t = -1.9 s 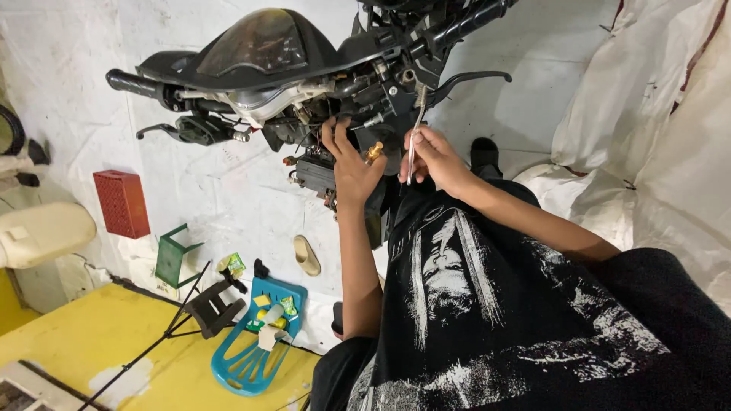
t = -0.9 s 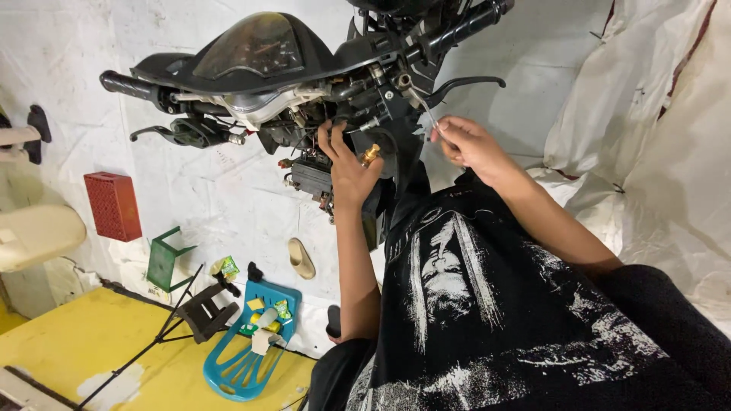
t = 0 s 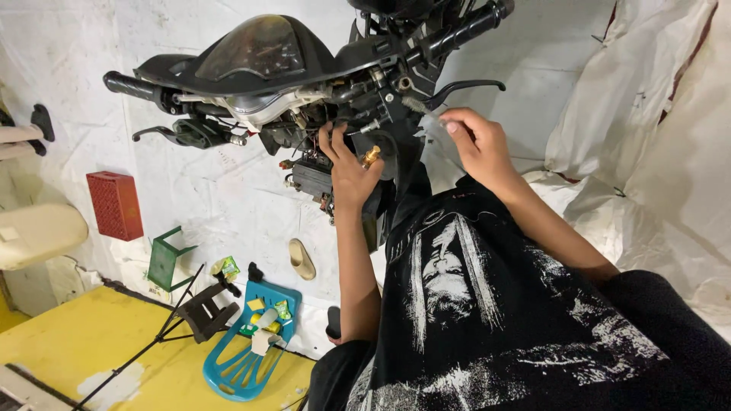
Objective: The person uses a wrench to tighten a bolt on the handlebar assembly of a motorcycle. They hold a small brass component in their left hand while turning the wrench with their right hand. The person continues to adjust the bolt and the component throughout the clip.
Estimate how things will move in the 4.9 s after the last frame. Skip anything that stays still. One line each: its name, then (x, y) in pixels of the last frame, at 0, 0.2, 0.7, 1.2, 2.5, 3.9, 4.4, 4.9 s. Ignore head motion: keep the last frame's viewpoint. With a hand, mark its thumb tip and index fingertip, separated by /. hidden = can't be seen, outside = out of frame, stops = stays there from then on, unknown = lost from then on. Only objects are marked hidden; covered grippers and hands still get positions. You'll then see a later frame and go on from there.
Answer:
silver wrench: (440, 119) (435, 114) (426, 116) (424, 116) (424, 120) (394, 83) (396, 65) (421, 87)
right hand: (450, 123)/(441, 118) (446, 117)/(440, 112) (434, 121)/(431, 118) (431, 121)/(427, 118) (434, 127)/(430, 126) (400, 73)/(416, 69) (401, 53)/(420, 46) (434, 91)/(446, 87)

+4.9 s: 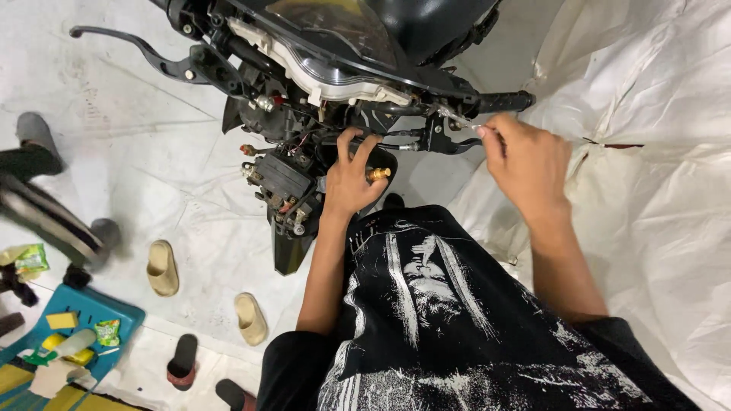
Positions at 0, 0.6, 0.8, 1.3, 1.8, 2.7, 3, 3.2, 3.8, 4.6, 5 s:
silver wrench: (473, 126) (468, 129) (470, 142) (466, 130) (456, 138) (442, 137) (442, 122) (441, 121) (429, 126) (433, 125) (428, 138)
left hand: (383, 175)/(381, 137) (382, 174)/(383, 138) (383, 174)/(382, 137) (385, 175)/(382, 136) (411, 186)/(395, 181) (378, 160)/(384, 188) (389, 165)/(386, 165) (402, 169)/(379, 139) (403, 168)/(383, 148) stops
right hand: (484, 132)/(492, 133) (481, 137)/(481, 135) (480, 151)/(481, 147) (472, 141)/(476, 141) (459, 147)/(461, 145) (454, 147)/(449, 137) (451, 131)/(447, 126) (454, 132)/(449, 130) (442, 130)/(440, 132) (443, 133)/(444, 134) (433, 140)/(435, 142)

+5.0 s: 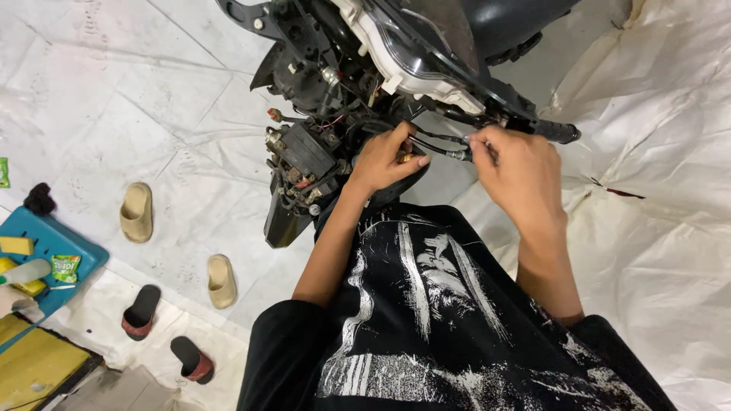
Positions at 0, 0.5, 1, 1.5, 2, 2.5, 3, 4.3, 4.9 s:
silver wrench: (468, 138) (486, 145) (492, 139) (502, 143) (493, 145) (508, 172) (506, 172) (486, 167) (448, 178)
small clear bottle with brass-colored cap: (405, 158) (405, 159) (401, 155) (392, 153) (384, 150) (380, 162) (410, 179) (441, 174) (426, 174)
left hand: (427, 163)/(413, 140) (427, 163)/(414, 137) (422, 160)/(410, 136) (412, 153)/(400, 137) (397, 148)/(391, 129) (391, 158)/(378, 125) (428, 181)/(421, 155) (453, 148)/(438, 173) (446, 163)/(429, 165)
right hand: (474, 142)/(474, 144) (499, 154)/(495, 147) (501, 149)/(500, 139) (512, 154)/(513, 152) (502, 157)/(501, 155) (518, 184)/(516, 176) (510, 182)/(510, 177) (489, 178)/(485, 176) (450, 187)/(441, 185)

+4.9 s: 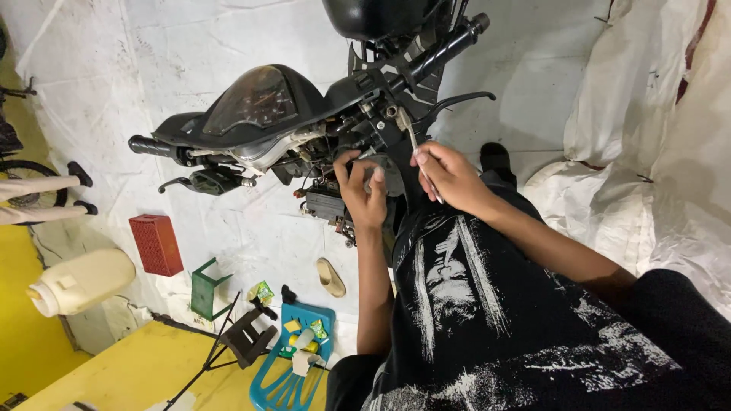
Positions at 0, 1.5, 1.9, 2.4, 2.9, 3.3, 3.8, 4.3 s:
silver wrench: (416, 151) (417, 142) (408, 145) (404, 148) (397, 140) (406, 153) (424, 126) (434, 131)
small clear bottle with brass-colored cap: (370, 184) (370, 182) (369, 183) (368, 183) (375, 175) (380, 168) (387, 161) (389, 167)
left hand: (372, 167)/(378, 166) (380, 167)/(372, 192) (375, 165)/(373, 193) (375, 166)/(373, 191) (373, 170)/(367, 189) (369, 163)/(370, 185) (399, 154)/(391, 161) (412, 154)/(401, 157)
right hand: (424, 156)/(414, 162) (432, 147)/(435, 153) (421, 152)/(426, 156) (407, 156)/(420, 171) (406, 152)/(413, 158) (412, 167)/(412, 170) (430, 140)/(423, 143) (442, 139)/(433, 139)

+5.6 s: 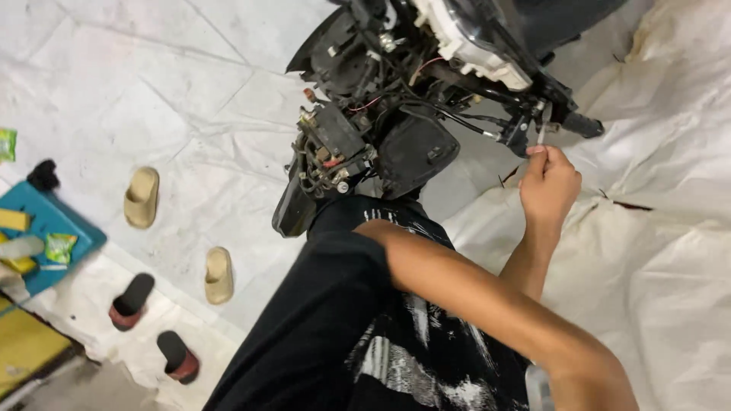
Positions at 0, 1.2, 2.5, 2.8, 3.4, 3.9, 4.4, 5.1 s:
silver wrench: (541, 138) (543, 145) (534, 155) (540, 156) (530, 154) (527, 138) (517, 150) (519, 136)
small clear bottle with brass-colored cap: hidden (550, 407) (453, 189) (446, 178) (436, 162) (442, 159) (447, 144) (435, 135)
right hand: (539, 151)/(524, 156) (543, 156)/(529, 162) (540, 165)/(523, 167) (544, 165)/(525, 171) (532, 163)/(523, 177) (527, 153)/(518, 161) (520, 161)/(512, 166) (519, 148)/(509, 159)

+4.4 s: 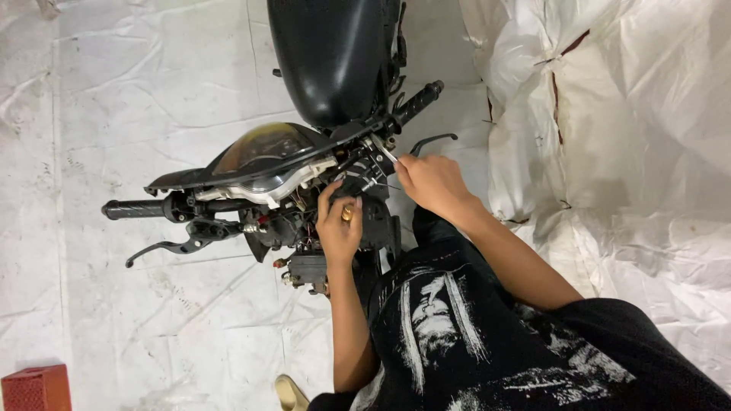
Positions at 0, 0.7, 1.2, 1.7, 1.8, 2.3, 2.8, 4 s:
silver wrench: (393, 159) (385, 149) (386, 153) (385, 155) (382, 155) (386, 152) (381, 147) (379, 152)
small clear bottle with brass-colored cap: (347, 213) (344, 209) (355, 211) (353, 206) stops
right hand: (400, 164)/(407, 166) (391, 157)/(401, 163) (390, 154)/(402, 167) (391, 159)/(403, 168) (389, 158)/(399, 167) (392, 159)/(400, 163) (388, 157)/(395, 161) (389, 159)/(389, 175)

